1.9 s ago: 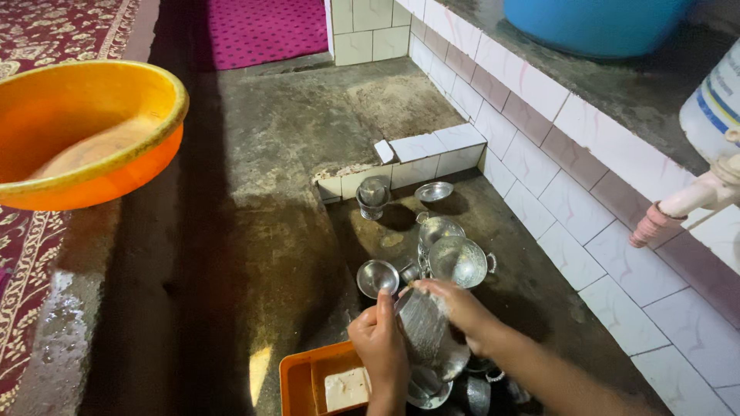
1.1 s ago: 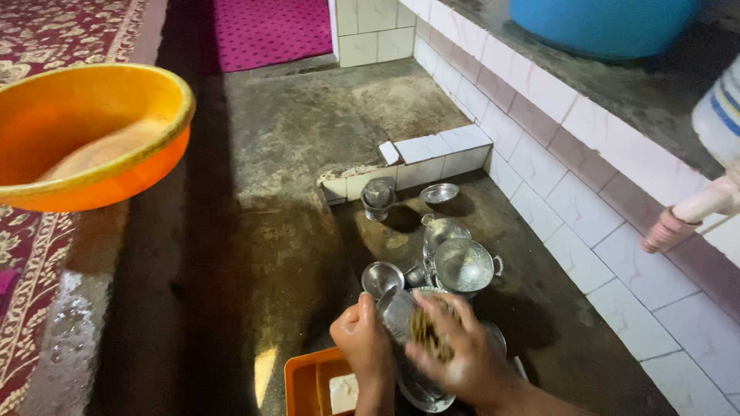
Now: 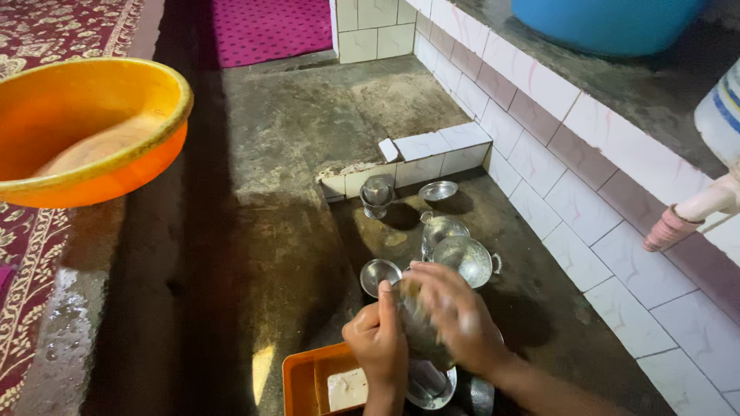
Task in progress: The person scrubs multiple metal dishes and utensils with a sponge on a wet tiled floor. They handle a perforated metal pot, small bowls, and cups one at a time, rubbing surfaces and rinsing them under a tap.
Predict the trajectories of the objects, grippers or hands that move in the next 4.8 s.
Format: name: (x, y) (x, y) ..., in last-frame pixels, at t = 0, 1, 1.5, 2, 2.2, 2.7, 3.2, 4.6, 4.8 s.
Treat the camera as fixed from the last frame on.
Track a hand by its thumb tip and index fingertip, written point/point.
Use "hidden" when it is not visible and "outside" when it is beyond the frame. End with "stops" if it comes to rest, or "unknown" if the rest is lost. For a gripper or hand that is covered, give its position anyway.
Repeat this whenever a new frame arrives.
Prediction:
footed steel tumbler: (416, 324) (403, 324) (399, 303) (401, 312) (397, 312) (387, 312) (377, 312) (362, 311) (386, 322)
brown scrubbing pad: (416, 306) (408, 315) (440, 301) (416, 305) (407, 313) (419, 324) hidden (372, 322) (405, 286)
left hand: (383, 289)/(394, 329) (376, 294)/(388, 327) (379, 291)/(362, 294) (431, 308)/(405, 287) (437, 309)/(412, 288) (432, 318)/(403, 291) (397, 295)/(382, 284) (357, 287)/(378, 281) (364, 293)/(377, 285)
right hand: (422, 298)/(407, 280) (407, 313)/(403, 277) (418, 319)/(422, 285) (416, 317)/(414, 294) (414, 325)/(411, 313) (404, 324)/(409, 307) (416, 340)/(417, 314) (370, 322)/(369, 294) (383, 284)/(384, 273)

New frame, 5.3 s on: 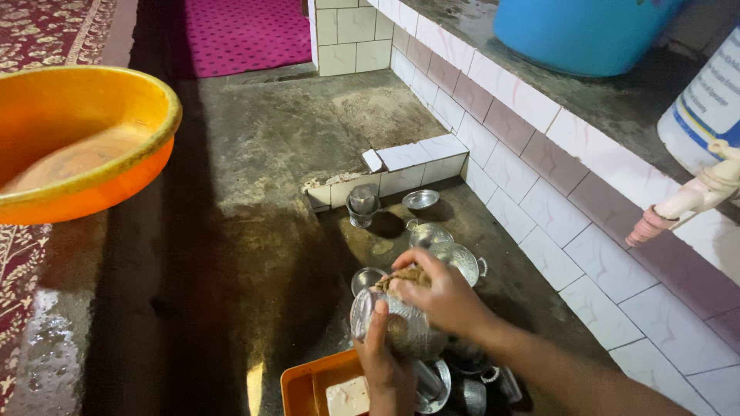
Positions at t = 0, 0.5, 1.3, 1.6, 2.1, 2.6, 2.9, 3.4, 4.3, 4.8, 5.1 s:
footed steel tumbler: (400, 325) (387, 325) (366, 322) (336, 313) (339, 316) (367, 318) (365, 315) (370, 308) (363, 311) (369, 315) (373, 312)
brown scrubbing pad: (405, 278) (393, 274) (378, 281) (352, 323) (358, 324) (380, 281) (381, 277) (386, 302) (394, 347) stops
left hand: (380, 305)/(387, 287) (365, 313)/(365, 280) (345, 309)/(346, 273) (325, 293)/(343, 266) (337, 297)/(352, 274) (336, 300)/(348, 276) (338, 292)/(347, 271) (344, 293)/(357, 274) (323, 298)/(337, 293) (329, 292)/(338, 286) (334, 286)/(345, 283)
right hand: (391, 288)/(394, 274) (385, 286)/(385, 283) (371, 288)/(376, 287) (349, 344)/(350, 310) (341, 322)/(342, 300) (373, 294)/(373, 287) (374, 327)/(380, 270) (363, 360)/(355, 347) (365, 359)/(386, 357) (373, 340)/(378, 345) (365, 364)/(382, 359)

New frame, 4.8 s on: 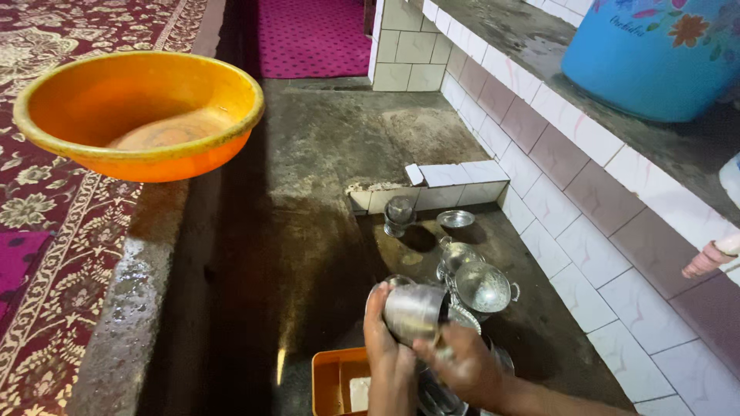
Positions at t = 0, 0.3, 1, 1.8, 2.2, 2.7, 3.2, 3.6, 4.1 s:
footed steel tumbler: (414, 314) (420, 311) (426, 315) (453, 328) (416, 327) (434, 323) (445, 326) (450, 330) (453, 331)
brown scrubbing pad: (439, 346) (446, 347) (456, 346) (482, 291) (436, 315) (435, 298) (446, 298) stops
left hand: (380, 285)/(387, 281) (386, 280)/(395, 279) (389, 286)/(396, 284) (417, 286)/(446, 286) (406, 293)/(413, 322) (410, 294)/(421, 322) (420, 293)/(430, 315) (422, 295)/(429, 321) (426, 291)/(431, 319)
right hand: (418, 338)/(421, 344) (411, 357)/(427, 356) (429, 357)/(436, 359) (466, 289)/(450, 284) (435, 365)/(419, 299) (450, 379)/(427, 287) (466, 382)/(445, 290) (464, 380)/(445, 290) (462, 367)/(450, 277)

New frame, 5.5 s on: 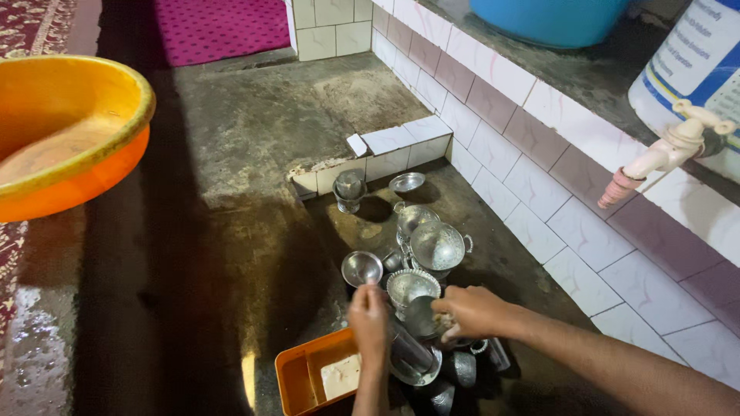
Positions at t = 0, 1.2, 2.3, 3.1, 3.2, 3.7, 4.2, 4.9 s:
footed steel tumbler: (424, 317) (599, 313) stops
brown scrubbing pad: (444, 321) hidden (388, 224) hidden hidden hidden (397, 304) hidden
two-handled metal bowl with perforated foot: (416, 222) (408, 216) (387, 188) (382, 277) (374, 280) (379, 279) (383, 278) (392, 285)
left hand: (376, 281)/(386, 298) (394, 267)/(394, 265) (373, 263)/(382, 264) (340, 300)/(369, 279) (336, 304)/(364, 283) (333, 300)/(360, 278) (352, 279)/(352, 280) (347, 268)/(356, 285)
right hand: (446, 341)/(441, 318) (402, 244)/(403, 232) (392, 228)/(390, 217) (383, 312)/(370, 296) (380, 289)/(380, 283) (382, 302)/(360, 285) (381, 291)/(372, 291) (387, 274)/(383, 281)

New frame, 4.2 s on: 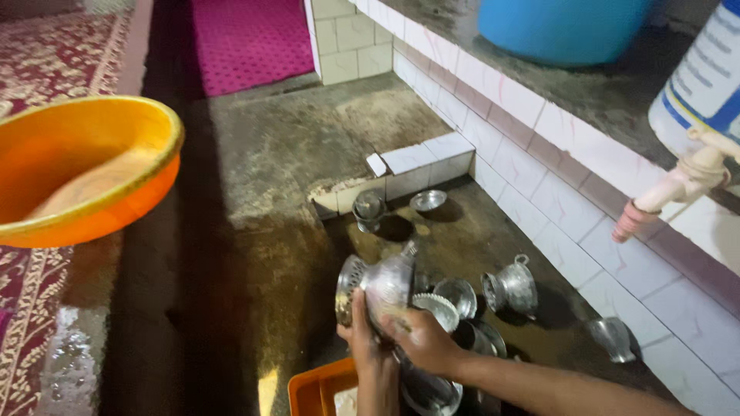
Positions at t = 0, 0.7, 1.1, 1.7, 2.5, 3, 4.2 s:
brown scrubbing pad: (395, 320) hidden hidden hidden (395, 347) hidden (403, 254)
two-handled metal bowl with perforated foot: (382, 294) (387, 302) (386, 313) (392, 332) (401, 331) (405, 314) (416, 318)
left hand: (354, 294)/(356, 293) (348, 283)/(358, 300) (345, 288)/(357, 318) (346, 312)/(363, 313) (351, 318)/(369, 316) (366, 315)/(390, 312) (358, 324)/(371, 352)
right hand: (379, 307)/(372, 306) (387, 290)/(383, 296) (392, 304)/(383, 304) (398, 357)/(379, 334) (405, 358)/(388, 336) (426, 366)/(403, 345) (414, 261)/(399, 254)

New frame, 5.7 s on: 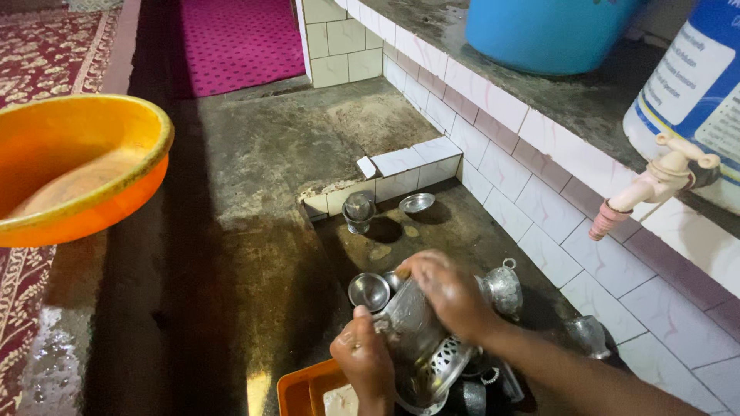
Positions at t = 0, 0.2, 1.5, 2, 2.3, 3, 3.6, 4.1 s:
brown scrubbing pad: (404, 272) (405, 312) (375, 282) (407, 287) (426, 290) (421, 305) (422, 257) (447, 280)
two-handled metal bowl with perforated foot: (416, 330) (384, 332) (361, 323) (424, 324) (419, 327) (406, 302) (418, 318) (400, 335)
left hand: (367, 316)/(385, 337) (349, 296)/(359, 316) (308, 303)/(333, 318) (366, 314)/(386, 337) (362, 313)/(384, 324) (365, 307)/(383, 333) (357, 322)/(377, 334) (322, 316)/(360, 304)
right hand: (416, 278)/(404, 275) (399, 295)/(392, 289) (387, 271)/(372, 256) (407, 261)/(403, 252) (415, 309)/(413, 268) (423, 332)/(428, 279) (426, 262)/(414, 254) (449, 295)/(431, 293)

